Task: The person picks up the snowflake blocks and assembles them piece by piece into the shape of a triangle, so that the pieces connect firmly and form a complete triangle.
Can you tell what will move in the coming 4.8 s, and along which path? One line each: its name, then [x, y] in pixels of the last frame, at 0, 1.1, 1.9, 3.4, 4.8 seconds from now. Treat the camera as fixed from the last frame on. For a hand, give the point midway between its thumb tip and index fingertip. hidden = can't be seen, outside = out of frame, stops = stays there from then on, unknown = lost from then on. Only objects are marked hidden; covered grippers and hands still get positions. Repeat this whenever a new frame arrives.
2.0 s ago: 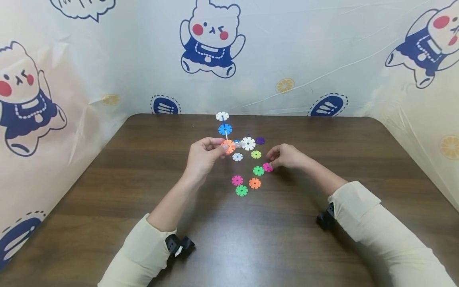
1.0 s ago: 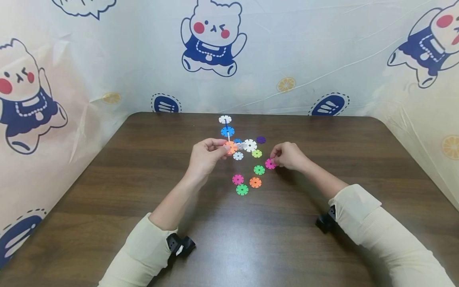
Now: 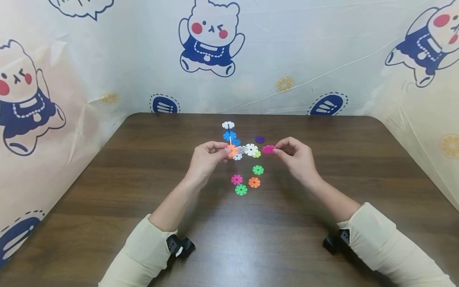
multicolored snowflake block assembly: [232, 148] [233, 149] [234, 150] [240, 153] [235, 162]
pink snowflake block: [269, 149] [265, 147] [264, 148] [260, 150] [247, 147]
left hand: [223, 149] [224, 150] [225, 152] [232, 140] [235, 151]
right hand: [268, 150] [263, 148] [261, 149] [257, 150] [251, 171]

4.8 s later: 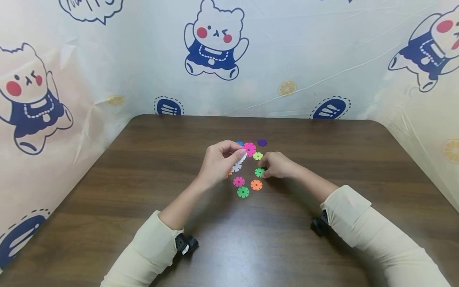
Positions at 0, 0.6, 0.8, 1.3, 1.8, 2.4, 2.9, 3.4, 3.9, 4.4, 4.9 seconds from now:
multicolored snowflake block assembly: [238, 163] [237, 164] [237, 163] [239, 166] [244, 162] [211, 147] stops
green snowflake block: [260, 172] [261, 171] [261, 165] [263, 148] [262, 147] [258, 148] [255, 150] stops
right hand: [254, 173] [258, 168] [258, 163] [261, 146] [260, 146] [257, 150] [255, 149] [251, 149] [254, 156] [254, 154] [256, 150]

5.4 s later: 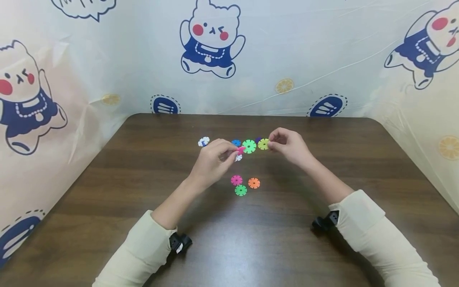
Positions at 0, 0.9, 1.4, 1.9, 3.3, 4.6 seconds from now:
multicolored snowflake block assembly: [205, 143] [212, 146] [210, 146] [241, 162] [233, 150] [230, 149]
pink snowflake block: [240, 150] [245, 159] [244, 159] [244, 160] [234, 149] [231, 147]
green snowflake block: [249, 147] [254, 156] [253, 157] [253, 157] [242, 146] [239, 143]
yellow snowflake block: [264, 144] [266, 153] [263, 152] [263, 152] [251, 141] [249, 137]
left hand: [231, 154] [236, 162] [235, 162] [234, 162] [226, 151] [222, 148]
right hand: [261, 143] [264, 154] [262, 153] [262, 151] [260, 138] [259, 137]

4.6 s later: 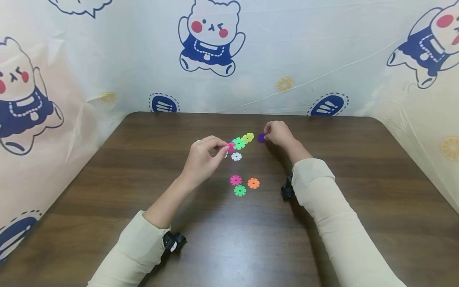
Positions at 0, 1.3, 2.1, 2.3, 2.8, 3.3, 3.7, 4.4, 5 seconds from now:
multicolored snowflake block assembly: [229, 149] [231, 153] [231, 153] [231, 153] [231, 154] [232, 153] [233, 152] [230, 167] [232, 169]
pink snowflake block: [230, 147] [232, 151] [232, 152] [233, 153] [232, 153] [234, 151] [234, 150] [248, 154] [249, 158]
green snowflake block: [239, 143] [241, 148] [240, 149] [240, 149] [240, 151] [242, 148] [244, 148] [256, 149] [258, 153]
yellow snowflake block: [248, 138] [251, 143] [250, 145] [251, 145] [250, 146] [252, 143] [253, 143] [267, 144] [269, 148]
purple snowflake block: [262, 138] [263, 138] [260, 141] [259, 142] [256, 144] [259, 141] [261, 141] [273, 141] [276, 146]
left hand: [221, 149] [224, 154] [224, 156] [224, 156] [224, 157] [225, 156] [222, 152] [190, 138] [194, 140]
right hand: [259, 136] [262, 135] [258, 139] [257, 139] [256, 141] [259, 139] [260, 139] [273, 140] [274, 145]

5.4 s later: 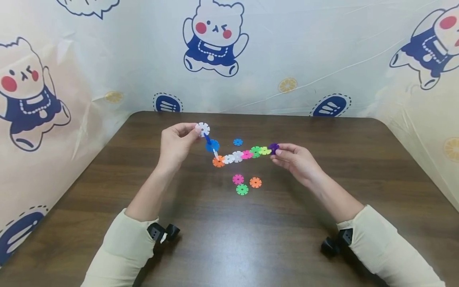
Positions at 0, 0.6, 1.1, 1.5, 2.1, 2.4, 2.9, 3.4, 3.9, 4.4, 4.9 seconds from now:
multicolored snowflake block assembly: [228, 159] [220, 151] [221, 151] [223, 154] [230, 155] [236, 155] [236, 155] [234, 160] [220, 149] [207, 143] [202, 140]
pink snowflake block: [247, 155] [237, 147] [236, 147] [239, 150] [246, 155] [251, 156] [249, 156] [248, 162] [235, 147] [222, 140] [217, 137]
green snowflake block: [256, 151] [243, 144] [243, 144] [247, 148] hidden hidden hidden [255, 163] [241, 146] [230, 137] [225, 135]
yellow snowflake block: [265, 151] [249, 143] [249, 144] [252, 148] [260, 154] [264, 158] [263, 161] [261, 164] [246, 146] [235, 136] [230, 133]
purple snowflake block: [274, 148] [256, 141] [256, 141] [260, 146] hidden hidden hidden hidden hidden [243, 135] [237, 131]
orange snowflake block: [255, 183] [255, 183] [254, 185] [254, 186] [249, 147] [248, 140] [246, 145] [245, 146] [226, 133] [211, 124] [204, 121]
left hand: [193, 128] [198, 127] [199, 127] [203, 129] [219, 139] [227, 144] [227, 146] [229, 147] [211, 136] [194, 128] [188, 124]
right hand: [268, 151] [251, 181] [252, 185] [249, 185] [245, 146] [246, 139] [243, 142] [242, 143] [239, 155] [231, 177] [230, 181]

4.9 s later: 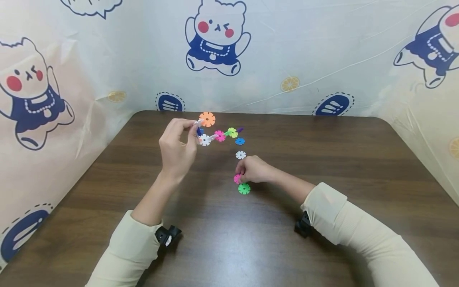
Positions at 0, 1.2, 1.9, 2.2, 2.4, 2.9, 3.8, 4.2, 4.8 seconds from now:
multicolored snowflake block assembly: [204, 140] [213, 149] [228, 158] [230, 158] [230, 159] [228, 165] [215, 153] [203, 147] [197, 146]
pink snowflake block: [219, 136] [227, 147] [244, 158] [246, 159] [246, 160] [244, 167] [231, 150] [218, 145] [213, 142]
green snowflake block: [227, 134] [234, 146] [251, 157] [254, 158] [254, 159] [252, 168] [238, 149] [225, 142] [220, 142]
yellow snowflake block: [232, 132] [239, 145] [257, 157] [260, 159] [260, 160] [258, 169] [243, 148] [230, 142] [225, 141]
purple snowflake block: [240, 130] [247, 143] [265, 157] [268, 158] [269, 160] [266, 170] [251, 147] [237, 140] [233, 139]
orange snowflake block: [207, 120] [218, 130] [237, 141] [238, 141] [238, 141] [238, 143] [220, 130] [205, 124] [198, 122]
pink snowflake block: [238, 179] [243, 163] [254, 135] [252, 137] [252, 137] [250, 141] [231, 125] [215, 120] [209, 117]
left hand: [190, 123] [202, 133] [219, 144] [220, 143] [220, 143] [220, 144] [204, 132] [188, 127] [181, 125]
right hand: [232, 180] [240, 161] [252, 133] [250, 135] [249, 136] [246, 140] [238, 170] [238, 189] [239, 195]

